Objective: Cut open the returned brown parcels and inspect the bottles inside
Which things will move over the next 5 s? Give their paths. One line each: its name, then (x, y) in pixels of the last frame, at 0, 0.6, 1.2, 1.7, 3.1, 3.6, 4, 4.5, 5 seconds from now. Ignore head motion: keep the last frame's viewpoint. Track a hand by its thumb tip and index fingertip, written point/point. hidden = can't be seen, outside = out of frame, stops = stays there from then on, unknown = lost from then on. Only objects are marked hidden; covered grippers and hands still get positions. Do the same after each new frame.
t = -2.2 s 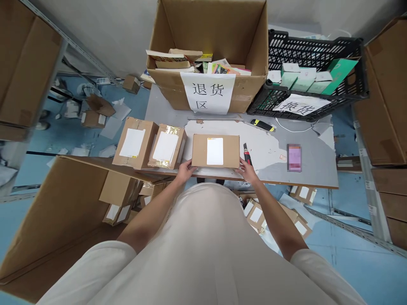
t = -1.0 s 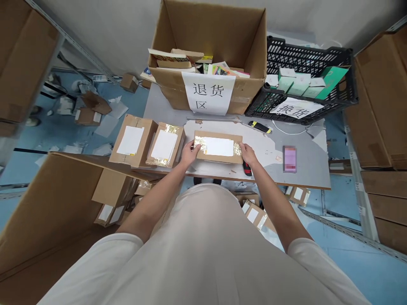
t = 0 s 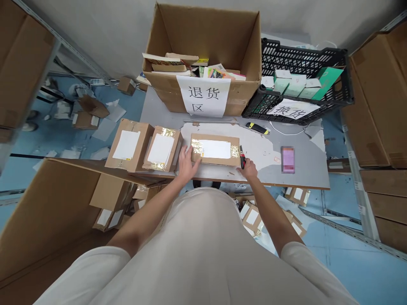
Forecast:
red and black utility knife: (242, 158) (238, 136) (170, 135) (174, 136) (271, 145) (264, 142) (260, 148) (260, 165) (260, 166)
left hand: (200, 159)/(193, 147) (211, 167)/(214, 156) (210, 164)/(213, 155) (210, 164)/(212, 155) (218, 166)/(215, 139) (218, 165)/(215, 138) (219, 165)/(215, 138) (219, 166)/(216, 139) (205, 137)/(202, 129)
right hand: (238, 169)/(244, 161) (251, 150)/(254, 136) (219, 150)/(204, 147) (218, 149)/(203, 147) (251, 167)/(251, 155) (252, 167)/(249, 154) (256, 172)/(249, 161) (256, 182)/(249, 170) (248, 168)/(249, 168)

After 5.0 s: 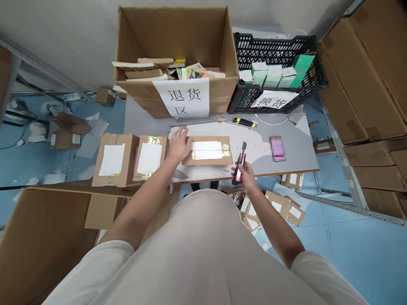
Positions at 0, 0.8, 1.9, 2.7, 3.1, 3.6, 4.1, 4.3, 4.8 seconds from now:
red and black utility knife: (240, 164) (227, 129) (235, 135) (242, 158) (245, 159) (246, 171) (243, 157) stops
left hand: (193, 139)/(189, 131) (195, 167)/(192, 166) (187, 160)/(185, 162) unknown
right hand: (239, 164)/(240, 163) (221, 129)/(221, 127) (234, 134)/(235, 133) (243, 163)/(240, 150) (248, 167)/(241, 153) (249, 176)/(245, 163) (243, 163)/(241, 148) (243, 163)/(241, 149) (248, 165)/(242, 154)

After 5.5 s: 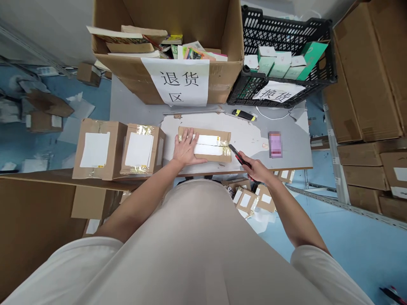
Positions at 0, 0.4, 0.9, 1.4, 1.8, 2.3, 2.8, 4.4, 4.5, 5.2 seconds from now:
red and black utility knife: (241, 158) (245, 161) (243, 169) (244, 170) (247, 176) (247, 161) (251, 157) (237, 147) (235, 148) (232, 153)
right hand: (245, 168)/(241, 154) (251, 165)/(239, 155) (239, 171)/(240, 158) (242, 173)/(241, 158) (241, 179)/(241, 164) (249, 166)/(241, 156) (261, 163)/(248, 154) (237, 157)/(241, 147) (236, 158)/(240, 148) (228, 145)/(225, 149)

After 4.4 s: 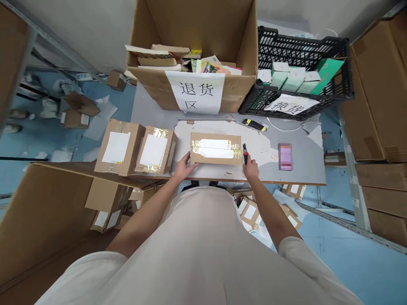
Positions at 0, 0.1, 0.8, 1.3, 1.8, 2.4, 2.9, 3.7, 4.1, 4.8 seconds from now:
red and black utility knife: (245, 155) (244, 156) (241, 160) (241, 160) (241, 160) (246, 158) (249, 153) (189, 146) (184, 141) (240, 147)
right hand: (244, 165)/(249, 155) (243, 166)/(248, 156) (236, 152)/(233, 156) (233, 173)/(234, 160) (238, 152)/(236, 158) (246, 166)/(250, 157) (252, 161)/(256, 154) (217, 148)/(199, 145) (211, 143)/(196, 142) (256, 147)/(238, 147)

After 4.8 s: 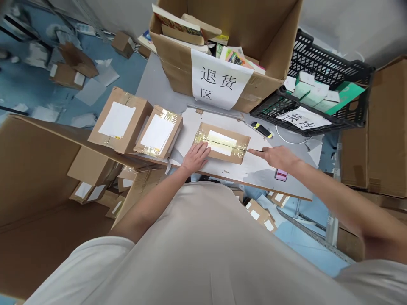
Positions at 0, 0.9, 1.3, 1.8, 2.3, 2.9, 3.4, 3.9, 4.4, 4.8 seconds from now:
red and black utility knife: (259, 152) (261, 159) (253, 157) (250, 195) (240, 160) (243, 177) (254, 157) (257, 156) (256, 161) (256, 160)
left hand: (207, 160)/(211, 148) (218, 165)/(223, 134) (220, 164)/(222, 133) (224, 161)/(221, 129) (216, 152)/(206, 134) (211, 128)/(211, 113) (196, 137)/(195, 133) (212, 157)/(214, 131) unknown
right hand: (264, 154)/(246, 149) (253, 172)/(256, 155) (252, 173)/(253, 157) (245, 208)/(243, 195) (238, 155)/(247, 148) (240, 171)/(238, 172) (251, 155)/(250, 154) (254, 163)/(259, 149) (254, 166)/(258, 153) (254, 165)/(257, 153)

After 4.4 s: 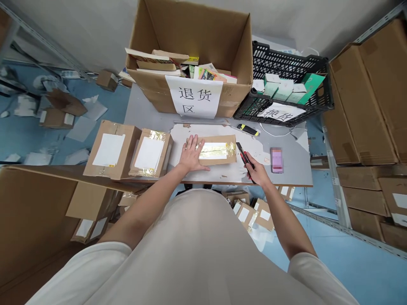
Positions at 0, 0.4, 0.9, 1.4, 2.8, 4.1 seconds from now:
red and black utility knife: (245, 159) (246, 159) (243, 161) (249, 164) (246, 170) (244, 165)
right hand: (246, 165)/(247, 153) (246, 164)/(246, 152) (248, 169)/(243, 155) (252, 171)/(249, 158) (254, 178)/(247, 165) (227, 131)/(231, 129)

